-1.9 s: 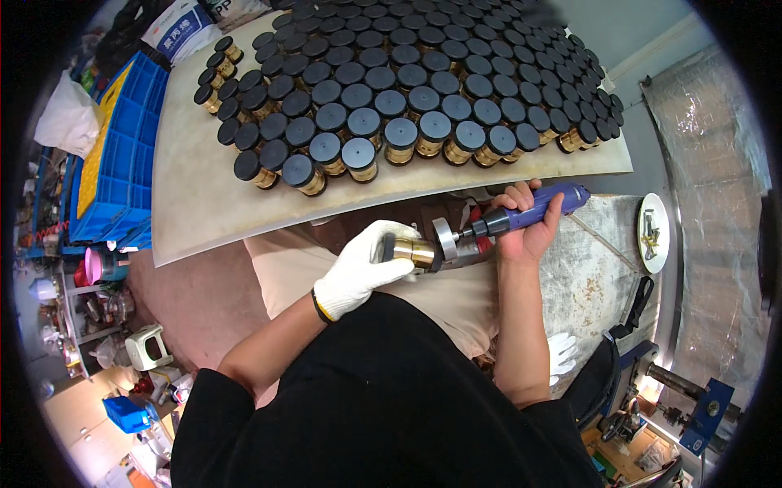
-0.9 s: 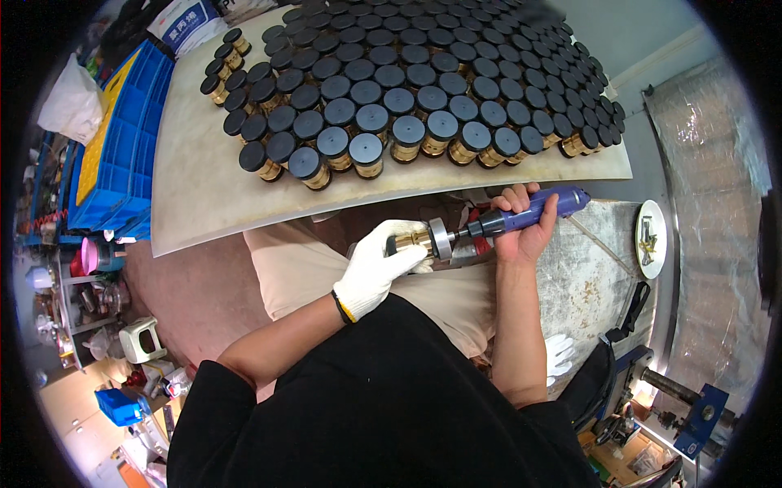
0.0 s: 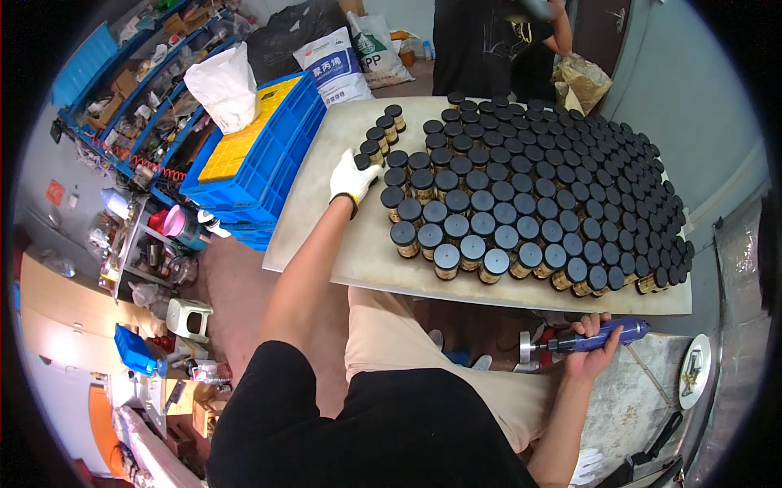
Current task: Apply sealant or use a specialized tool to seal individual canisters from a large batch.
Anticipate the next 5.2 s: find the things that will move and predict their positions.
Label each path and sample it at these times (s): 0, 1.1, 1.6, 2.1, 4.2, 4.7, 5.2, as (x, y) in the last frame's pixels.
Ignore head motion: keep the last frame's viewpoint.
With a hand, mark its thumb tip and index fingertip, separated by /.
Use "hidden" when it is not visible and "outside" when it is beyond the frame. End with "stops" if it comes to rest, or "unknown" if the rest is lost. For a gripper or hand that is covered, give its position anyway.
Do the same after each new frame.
gold canister with black lids: (363, 165) (388, 132) stops
gold canister with black lids: (395, 201) (388, 201) (346, 252) (511, 350) (371, 245) (372, 138) (372, 138)
left hand: (376, 169)/(350, 150) (398, 216)/(394, 196) (352, 249)/(358, 234) (511, 370)/(503, 358) (386, 258)/(379, 239) (365, 153)/(359, 148) (413, 251)/(398, 234)

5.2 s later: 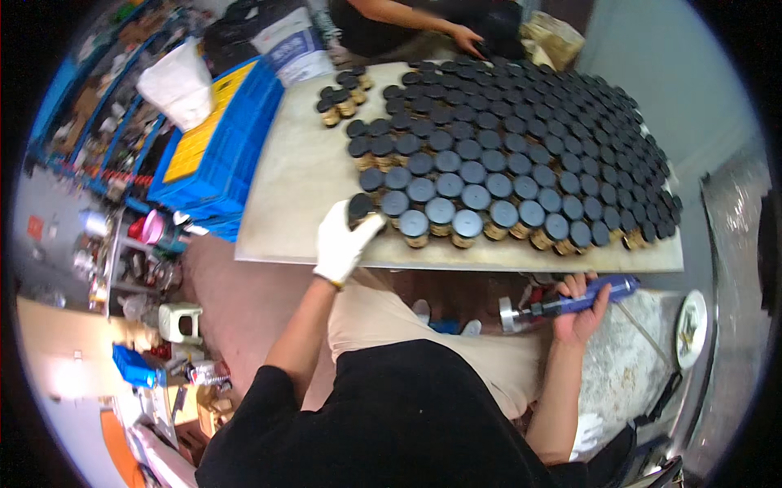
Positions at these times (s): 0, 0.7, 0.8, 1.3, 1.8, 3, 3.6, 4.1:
gold canister with black lids: (363, 212) (487, 316) (487, 319) (484, 319) (488, 308) (326, 127) (337, 115) (337, 115)
gold canister with black lids: (373, 183) (373, 183) (373, 183) (373, 183) (373, 183) (373, 183) (368, 186) (442, 314)
left hand: (376, 221)/(359, 205) (493, 339)/(483, 325) (493, 339)/(483, 325) (488, 339)/(483, 314) (491, 319)/(490, 301) (331, 132)/(318, 122) (382, 195)/(368, 178) (440, 313)/(437, 298)

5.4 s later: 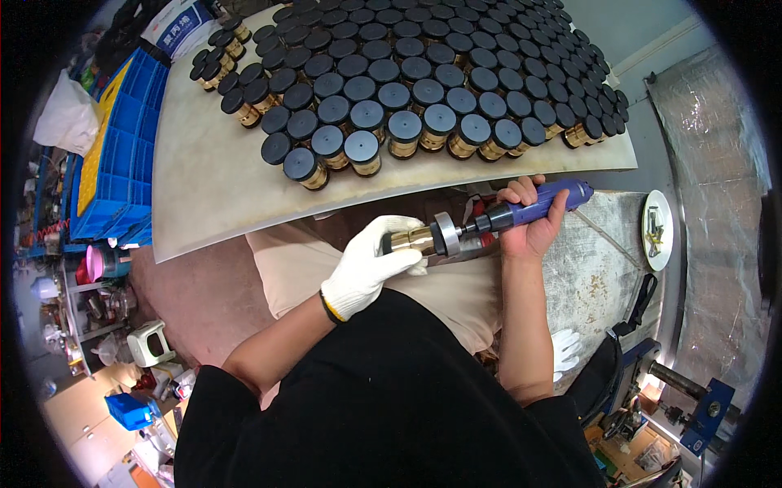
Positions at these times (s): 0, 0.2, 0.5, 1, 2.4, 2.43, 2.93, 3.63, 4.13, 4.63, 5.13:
gold canister with black lids: (411, 240) (413, 237) (414, 240) (320, 240) (200, 92) stops
gold canister with black lids: (229, 84) (229, 84) (229, 84) (229, 84) (252, 210) (269, 219) (418, 255) (398, 250) (409, 241) (409, 247) (352, 258)
left hand: (416, 253)/(416, 226) (423, 248)/(420, 223) (425, 250)/(422, 226) (337, 245)/(328, 218) (279, 211)/(273, 193) (290, 223)/(287, 202) (433, 275)/(420, 253) (417, 270)/(411, 246) (416, 251)/(414, 229) (423, 255)/(420, 242) (372, 266)/(363, 234)

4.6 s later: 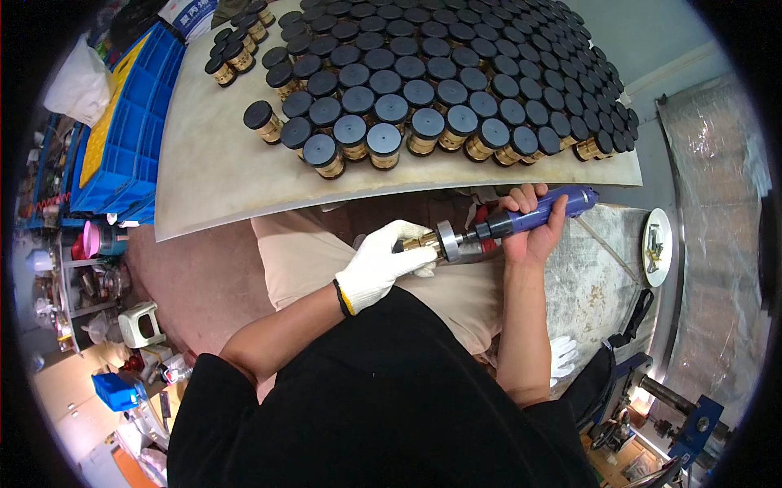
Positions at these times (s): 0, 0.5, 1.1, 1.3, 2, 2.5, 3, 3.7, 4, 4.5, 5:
gold canister with black lids: (419, 244) (363, 251) (232, 73) stops
gold canister with black lids: (264, 122) (264, 122) (264, 122) (264, 124) (426, 255) (424, 256) (422, 246) (415, 249) (244, 167) (212, 88) (212, 88)
gold canister with black lids: (276, 59) (276, 59) (276, 59) (276, 59) (276, 59) (276, 59) (276, 59) (276, 59) (276, 59) (276, 59) (244, 130)
left hand: (432, 252)/(429, 240) (381, 260)/(373, 228) (254, 112)/(243, 98) (290, 129)/(271, 114) (442, 276)/(427, 260) (442, 282)/(427, 270) (428, 255)/(428, 231) (422, 259)/(422, 239) (265, 169)/(247, 151) (268, 56)/(266, 51) (259, 129)/(253, 113)

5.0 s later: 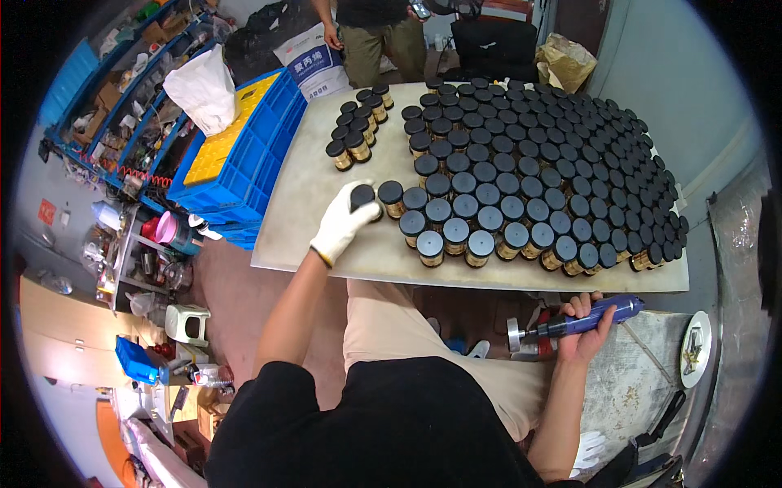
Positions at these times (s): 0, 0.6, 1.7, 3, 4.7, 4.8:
gold canister with black lids: (364, 203) (489, 338) (493, 333) (350, 161) stops
gold canister with black lids: (392, 199) (392, 199) (392, 199) (392, 199) (483, 328) (483, 330)
left hand: (374, 204)/(369, 188) (497, 362)/(487, 351) (494, 342)/(498, 322) (372, 192)/(352, 167) (492, 354)/(489, 332) (489, 349)/(490, 326)

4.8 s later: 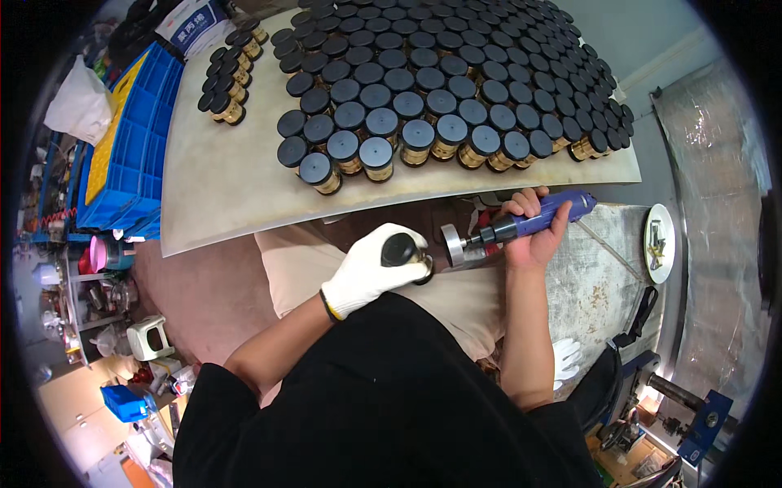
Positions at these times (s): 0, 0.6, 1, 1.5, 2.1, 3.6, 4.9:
gold canister with black lids: (406, 256) (414, 248) (389, 258) (210, 131) stops
gold canister with black lids: (320, 173) (320, 173) (320, 173) (320, 173) (326, 177) (417, 261) (410, 268)
left hand: (423, 274)/(418, 247) (426, 261)/(423, 238) (401, 265)/(396, 237) (224, 132)/(202, 129) (348, 186)/(320, 175) (407, 270)/(407, 247) (401, 268)/(407, 245)
right hand: (570, 203)/(545, 194) (564, 198)/(541, 195) (564, 204)/(543, 197) (556, 200)/(534, 191) (553, 201)/(531, 193) (548, 197)/(530, 192) (541, 198)/(524, 191)

